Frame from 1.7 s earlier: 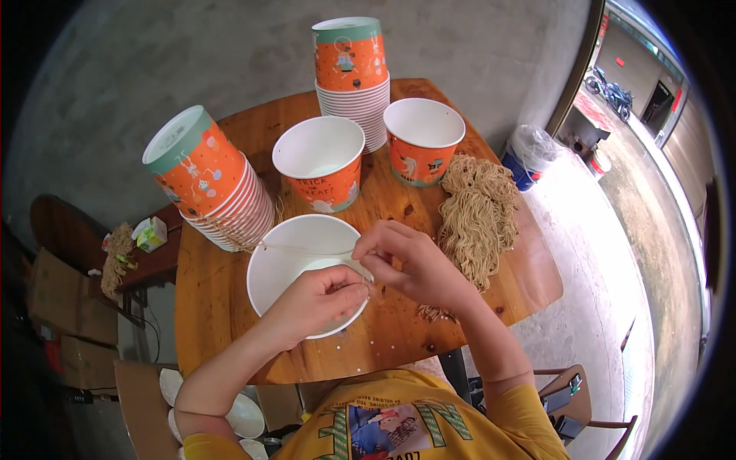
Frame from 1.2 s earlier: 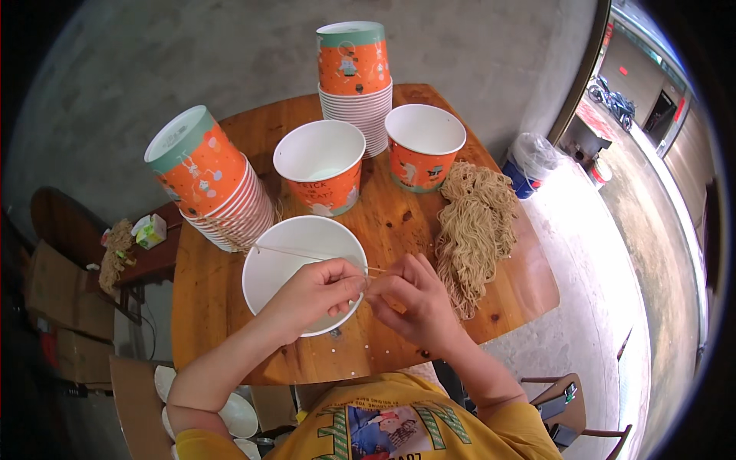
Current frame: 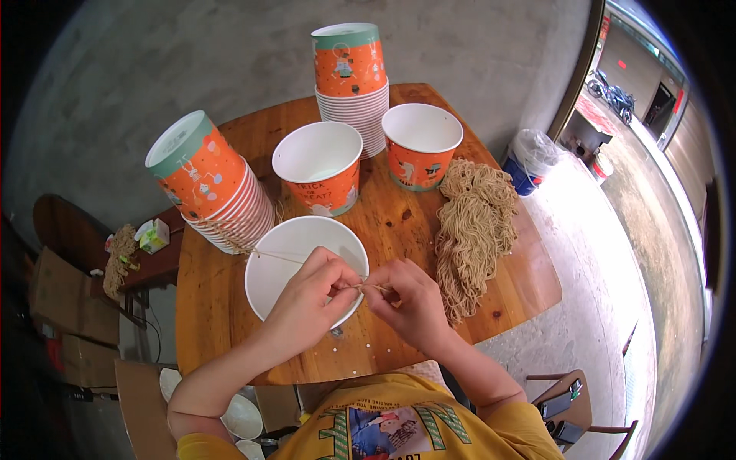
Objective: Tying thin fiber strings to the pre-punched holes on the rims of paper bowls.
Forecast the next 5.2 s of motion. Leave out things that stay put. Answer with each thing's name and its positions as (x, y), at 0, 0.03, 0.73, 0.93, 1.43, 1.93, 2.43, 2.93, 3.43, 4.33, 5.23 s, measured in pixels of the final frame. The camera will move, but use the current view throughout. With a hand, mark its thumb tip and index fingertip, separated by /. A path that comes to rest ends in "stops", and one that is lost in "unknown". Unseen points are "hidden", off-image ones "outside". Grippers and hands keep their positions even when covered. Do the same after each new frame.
left hand: (352, 294)/(355, 281) (353, 293)/(354, 283) (346, 296)/(342, 291) (347, 295)/(343, 289) (350, 292)/(343, 277) (347, 291)/(344, 262) (343, 302)/(345, 283) (350, 298)/(346, 290) (350, 293)/(346, 283) (350, 289)/(346, 279) (353, 290)/(347, 289)

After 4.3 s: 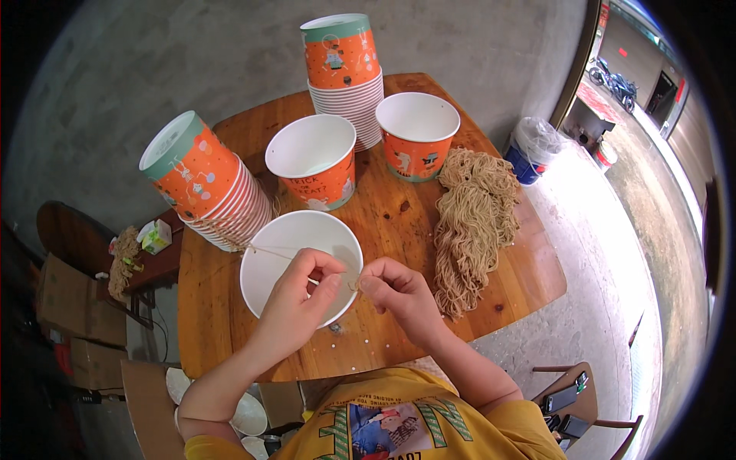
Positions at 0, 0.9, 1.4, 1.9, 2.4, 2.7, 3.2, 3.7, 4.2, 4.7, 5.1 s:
left hand: (344, 285)/(341, 274) (348, 285)/(342, 285) (361, 291)/(347, 277) (344, 299)/(337, 292) (348, 302)/(340, 296) (334, 299)/(328, 287) (350, 297)/(342, 280) (349, 293)/(346, 277) (343, 295)/(339, 287) (341, 298)/(336, 291) (340, 297)/(335, 292)
right hand: (365, 282)/(360, 283) (363, 285)/(359, 285) (368, 281)/(365, 284) (366, 279)/(366, 284) (365, 287)/(365, 284) (364, 284)/(364, 281) (363, 282)/(359, 285) (362, 288)/(363, 285) (360, 297)/(363, 290) (357, 302)/(365, 298) (355, 303)/(365, 299)

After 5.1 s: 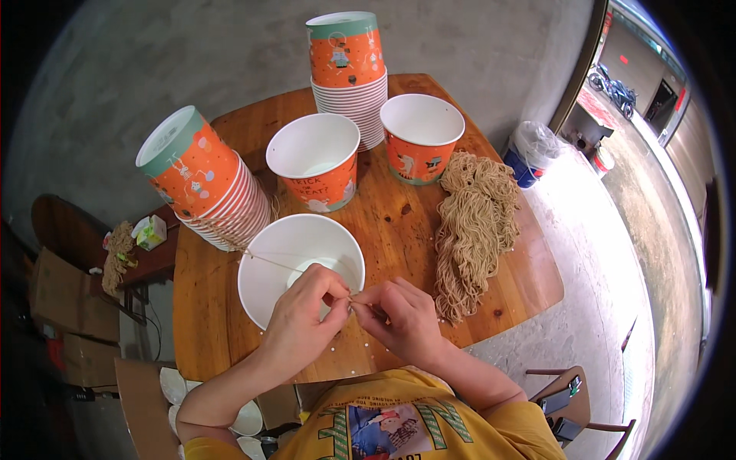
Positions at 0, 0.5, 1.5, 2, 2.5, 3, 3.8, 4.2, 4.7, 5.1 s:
left hand: (342, 302)/(338, 297) (343, 302)/(334, 293) (347, 295)/(337, 265) stops
right hand: (357, 308)/(367, 305) (358, 306)/(365, 303) (368, 304)/(369, 289) (374, 300)/(367, 292) (367, 298)/(368, 288) (369, 301)/(367, 289) (370, 287)/(368, 282) (367, 292)/(370, 287) (368, 296)/(370, 288) (372, 280)/(370, 286)

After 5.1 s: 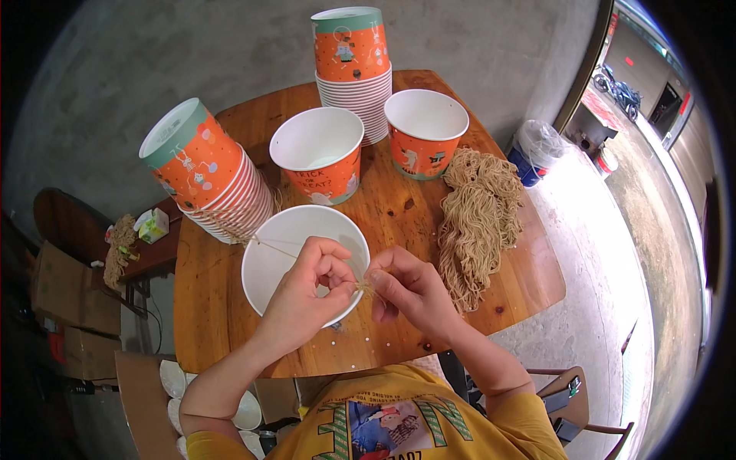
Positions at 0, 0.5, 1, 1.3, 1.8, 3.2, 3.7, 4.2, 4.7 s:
left hand: (352, 287)/(343, 260) (352, 287)/(343, 259) (348, 286)/(349, 263) (347, 283)/(346, 261) (350, 284)/(349, 263) (346, 283)/(353, 269) (347, 282)/(350, 270) (348, 280)/(348, 267) (346, 283)/(348, 276)
right hand: (374, 273)/(372, 279) (374, 290)/(373, 286) (368, 300)/(372, 290) (368, 303)/(372, 292) (369, 303)/(371, 294) (367, 292)/(372, 285) (365, 295)/(368, 286) (367, 297)/(371, 288) (369, 299)/(374, 290)

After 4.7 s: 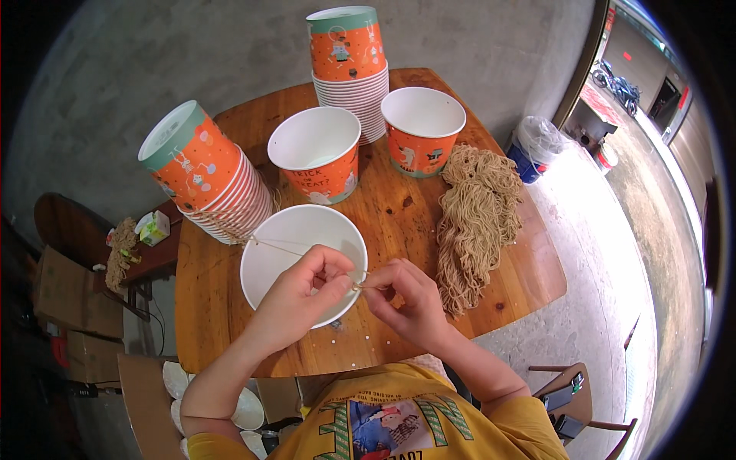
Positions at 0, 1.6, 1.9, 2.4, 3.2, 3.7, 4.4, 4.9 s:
left hand: (345, 280)/(347, 274) (348, 275)/(345, 275) (347, 275)/(347, 274) (348, 275)/(345, 263) (347, 282)/(342, 271) (343, 283)/(342, 270) (345, 276)/(341, 257) (349, 281)/(348, 258)
right hand: (368, 296)/(373, 287) (363, 284)/(363, 278) (370, 277)/(370, 274) (366, 279)/(364, 276) (365, 283)/(367, 277) (360, 286)/(363, 280) (359, 282)/(361, 280) (362, 275)/(362, 274)

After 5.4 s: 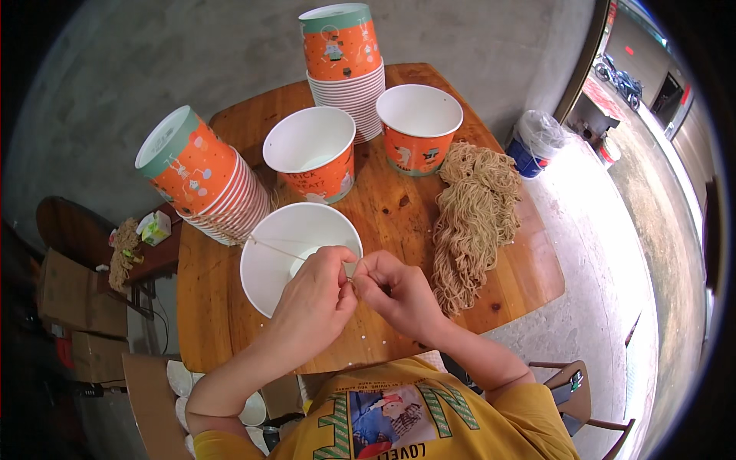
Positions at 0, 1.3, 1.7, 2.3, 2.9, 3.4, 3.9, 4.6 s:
thin tan fiber string: (304, 259) (302, 256) (294, 253) (286, 247) (286, 245) (293, 247) (321, 258) (291, 246)
left hand: (347, 288)/(345, 259) (334, 289)/(335, 283) (333, 278)/(334, 274) (329, 280)/(322, 264) (329, 278)/(322, 261) (334, 276)/(333, 263) (319, 272)/(318, 260) (331, 266)/(334, 272)

